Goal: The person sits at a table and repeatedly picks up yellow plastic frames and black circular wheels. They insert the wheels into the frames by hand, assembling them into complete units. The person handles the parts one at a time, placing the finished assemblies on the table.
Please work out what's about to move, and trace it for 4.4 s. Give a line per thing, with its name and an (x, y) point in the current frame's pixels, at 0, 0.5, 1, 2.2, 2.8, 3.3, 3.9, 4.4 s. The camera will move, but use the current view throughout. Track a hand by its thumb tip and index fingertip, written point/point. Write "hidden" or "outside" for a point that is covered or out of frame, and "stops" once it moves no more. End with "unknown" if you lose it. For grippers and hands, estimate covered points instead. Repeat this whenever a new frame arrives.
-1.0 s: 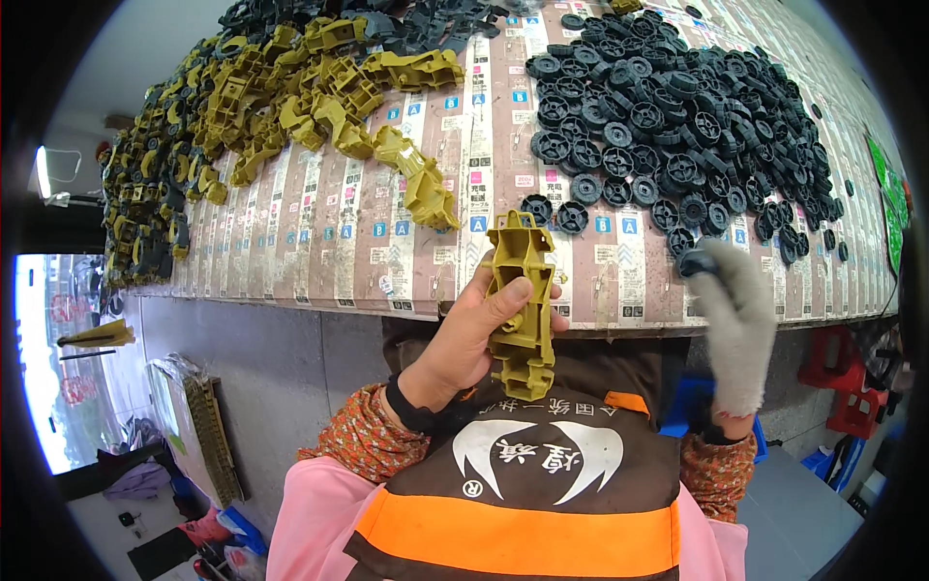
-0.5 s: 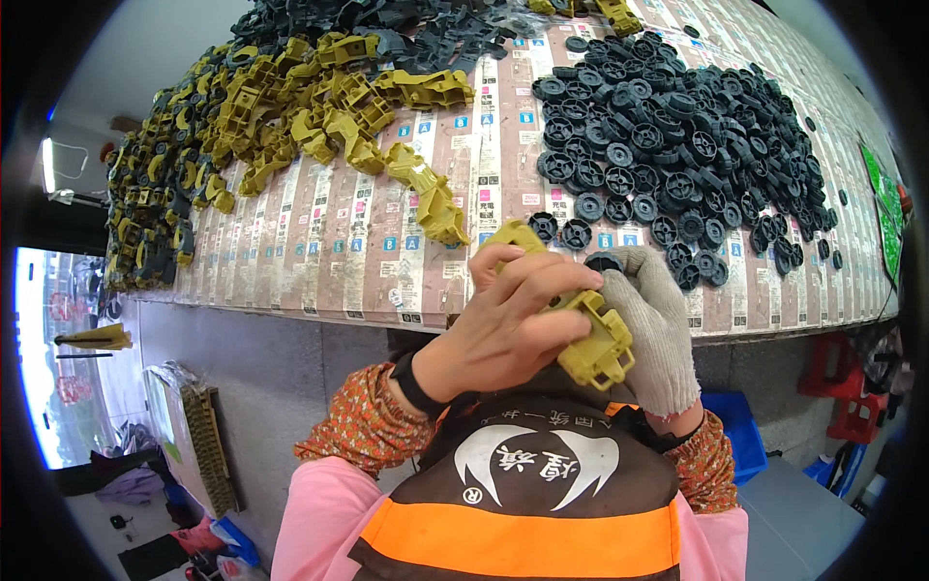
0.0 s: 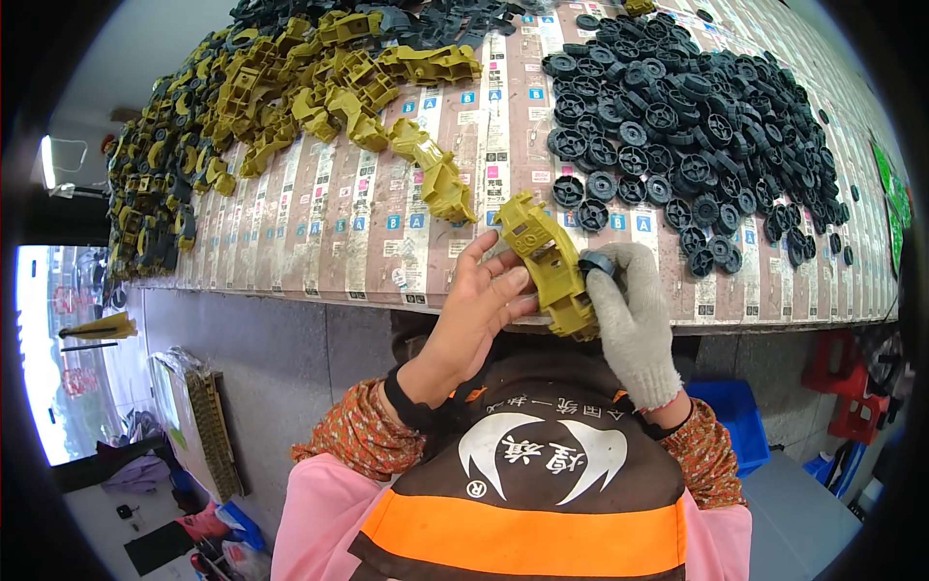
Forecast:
yellow plastic frame: (550, 266) (523, 300) (536, 299) (558, 295) (531, 262) (534, 255) (538, 256) (580, 282)
black plastic wheel: (595, 264) (594, 231) (584, 238) (596, 244) (540, 185) (544, 184) (565, 195) hidden
black plastic wheel: (700, 263) (700, 263) (700, 263) (700, 263) (683, 266) (593, 293) hidden hidden
left hand: (520, 273)/(503, 234) (524, 275)/(534, 253) (540, 284)/(541, 255) (575, 290)/(573, 264) (524, 234)/(546, 233) (542, 237)/(545, 221) (563, 267)/(537, 221) (582, 303)/(579, 248)
right hand: (600, 274)/(601, 260) (600, 249)/(595, 219) (583, 255)/(580, 225) (714, 265)/(716, 241) (683, 270)/(688, 246) (598, 307)/(596, 281) (590, 330)/(585, 292) (653, 290)/(654, 247)

